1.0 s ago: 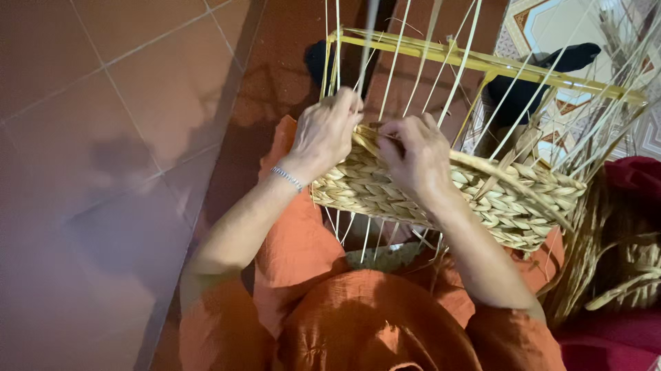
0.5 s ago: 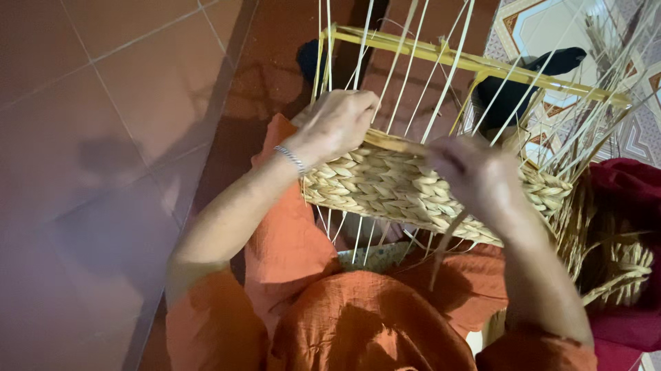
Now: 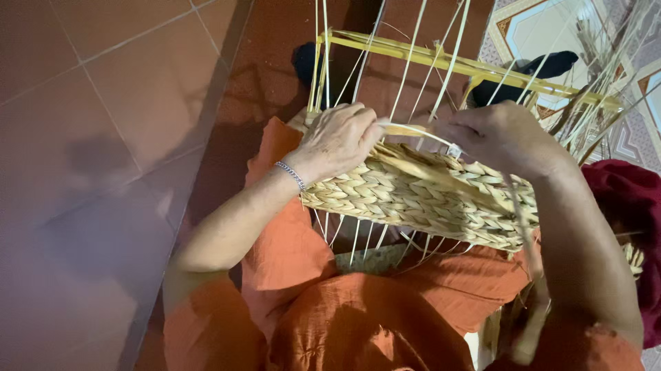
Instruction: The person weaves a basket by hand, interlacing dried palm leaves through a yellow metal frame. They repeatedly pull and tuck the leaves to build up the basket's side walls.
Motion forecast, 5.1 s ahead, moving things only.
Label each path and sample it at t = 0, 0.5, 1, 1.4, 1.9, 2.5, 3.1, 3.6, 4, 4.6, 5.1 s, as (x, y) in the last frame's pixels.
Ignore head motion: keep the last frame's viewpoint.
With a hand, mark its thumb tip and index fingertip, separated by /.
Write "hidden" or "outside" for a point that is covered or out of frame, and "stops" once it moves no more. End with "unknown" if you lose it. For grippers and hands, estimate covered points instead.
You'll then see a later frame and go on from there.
woven basket on yellow metal frame: (434, 160) (441, 160) (441, 158) (437, 156) (445, 169) (444, 164) (449, 153) (435, 147) (440, 151) stops
dried palm leaf weaving strands: (449, 142) (431, 160) (446, 163) (438, 169) (455, 155) (474, 134) (433, 155) (448, 156) (448, 148) (458, 146) (453, 166)
left hand: (381, 127)/(365, 137) (363, 149)/(366, 131) (374, 115)/(373, 80) (364, 109)/(372, 108) (420, 139)/(439, 121) (444, 124)/(441, 129) (402, 113)/(397, 115) (385, 109)/(385, 118) (389, 148)/(410, 121) (400, 140)/(399, 130) (407, 111)/(419, 95)
right hand: (443, 132)/(436, 126) (397, 130)/(416, 127) (474, 173)/(476, 179) (529, 164)/(557, 160) (478, 160)/(480, 155) (491, 130)/(493, 124) (434, 153)/(449, 148) (443, 179)/(458, 160) (468, 141)/(465, 140) (434, 140)/(454, 131) (432, 176)/(458, 163)

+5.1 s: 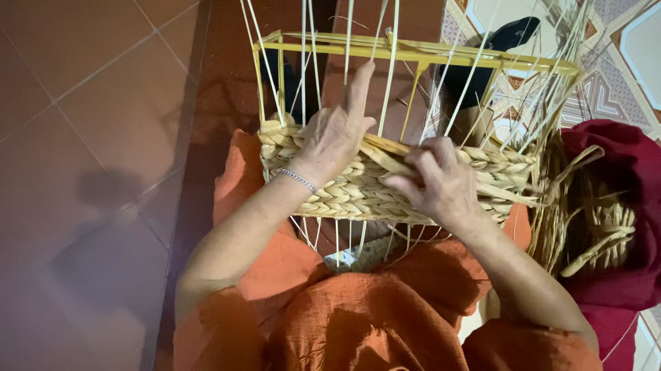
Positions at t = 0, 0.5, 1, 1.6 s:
dried palm leaf weaving strands: (413, 160) (422, 150) (426, 144) (418, 164)
left hand: (359, 114)/(366, 96) (358, 146)/(376, 131) (373, 131)/(380, 122) (372, 130)/(366, 135)
right hand: (393, 173)/(415, 156) (436, 141)/(423, 140) (425, 133)/(431, 140) (408, 144)/(421, 142)

